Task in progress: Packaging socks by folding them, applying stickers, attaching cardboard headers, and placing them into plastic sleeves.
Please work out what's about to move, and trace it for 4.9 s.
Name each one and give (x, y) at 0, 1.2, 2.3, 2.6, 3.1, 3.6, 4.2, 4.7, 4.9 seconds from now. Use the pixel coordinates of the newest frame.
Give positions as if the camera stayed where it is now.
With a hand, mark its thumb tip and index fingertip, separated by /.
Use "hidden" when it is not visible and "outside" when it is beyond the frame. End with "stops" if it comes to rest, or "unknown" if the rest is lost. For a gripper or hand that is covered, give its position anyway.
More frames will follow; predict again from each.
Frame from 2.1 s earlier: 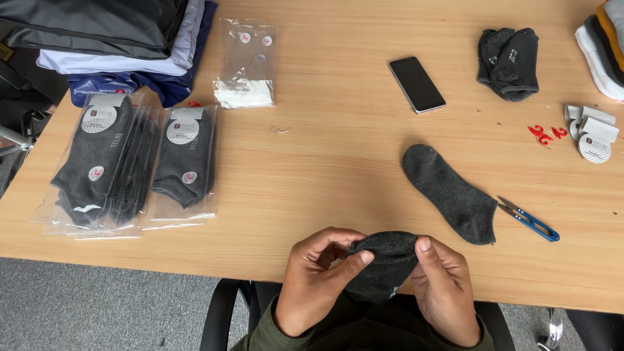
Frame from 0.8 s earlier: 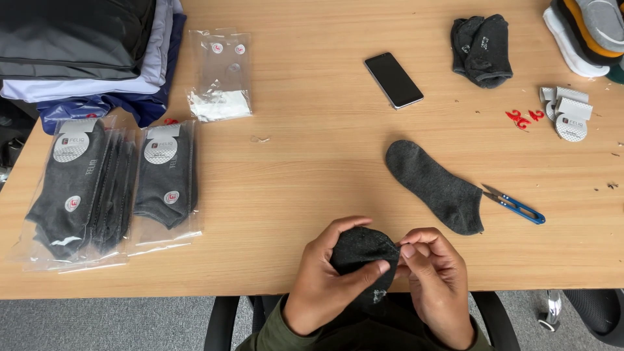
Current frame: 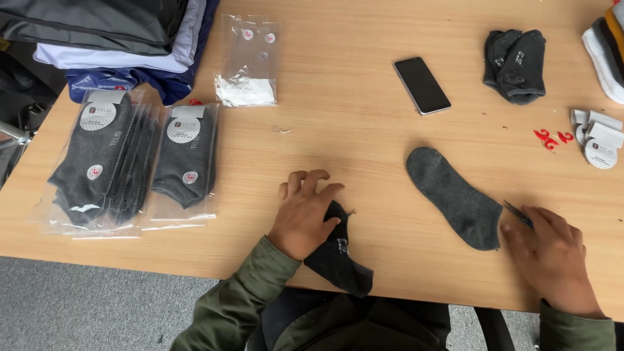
dark inside-out ankle sock with white logo: (335, 253) (345, 252) (344, 247) (337, 248) (371, 253) (389, 238) (396, 235) stops
blue thread snips: (526, 219) (391, 228) (390, 223) (357, 233) (396, 229) (404, 273) (386, 251) stops
left hand: (337, 220)/(343, 193) (349, 208)/(353, 209) (312, 184)/(315, 187) (298, 208)/(301, 200) (339, 223)/(343, 216) (359, 216)/(362, 215) (357, 215)/(360, 218) (363, 221)/(367, 224) (364, 224)/(367, 227)
right hand: (512, 231)/(523, 207) (375, 235)/(376, 213) (372, 223)/(380, 200) (345, 234)/(353, 208) (382, 228)/(386, 221) (399, 240)/(384, 219) (383, 231)/(360, 229) stops

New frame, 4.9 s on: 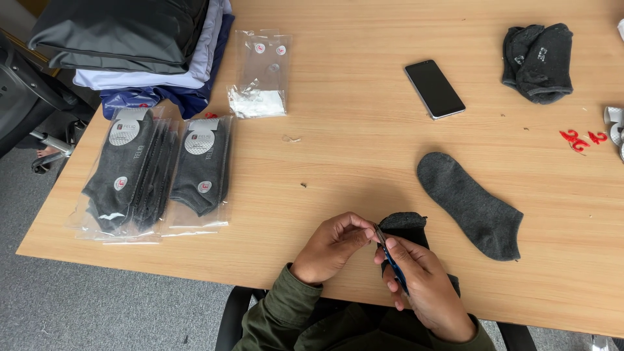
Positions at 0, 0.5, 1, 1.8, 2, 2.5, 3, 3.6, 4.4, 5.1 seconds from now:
dark inside-out ankle sock with white logo: (410, 243) (410, 242) (410, 243) (408, 254) (408, 254) (404, 252) (390, 195) (388, 226) (381, 228) (388, 239)
blue thread snips: (392, 261) (392, 262) (390, 261) (492, 239) (521, 232) (576, 220) (575, 223) stops
left hand: (372, 233)/(375, 235) (370, 232)/(373, 236) (369, 232)/(373, 235) (298, 186)/(297, 186) (279, 182)/(279, 183) (382, 214)/(376, 217) (362, 185)/(366, 180) (338, 227)/(334, 203) (333, 229)/(330, 206) (329, 219)/(334, 222)
right hand: (388, 238)/(367, 242) (387, 241)/(365, 239) (387, 240)/(364, 238) (593, 280)/(607, 321) outside/(584, 312) (565, 228)/(576, 204) (549, 211)/(544, 191) (432, 230)/(429, 217) (432, 235)/(434, 229) (452, 226)/(453, 226)

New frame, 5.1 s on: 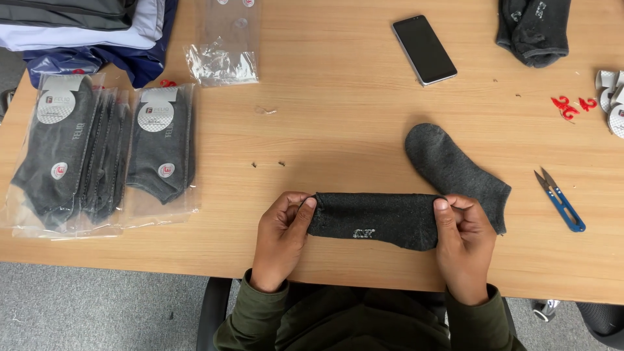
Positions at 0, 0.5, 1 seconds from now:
dark inside-out ankle sock with white logo: (375, 219) (378, 213) (395, 215)
left hand: (311, 201)/(317, 204) (316, 208)/(312, 190) (330, 220)/(347, 210)
right hand: (442, 203)/(442, 203) (429, 206)/(430, 198) (372, 228)/(367, 213)

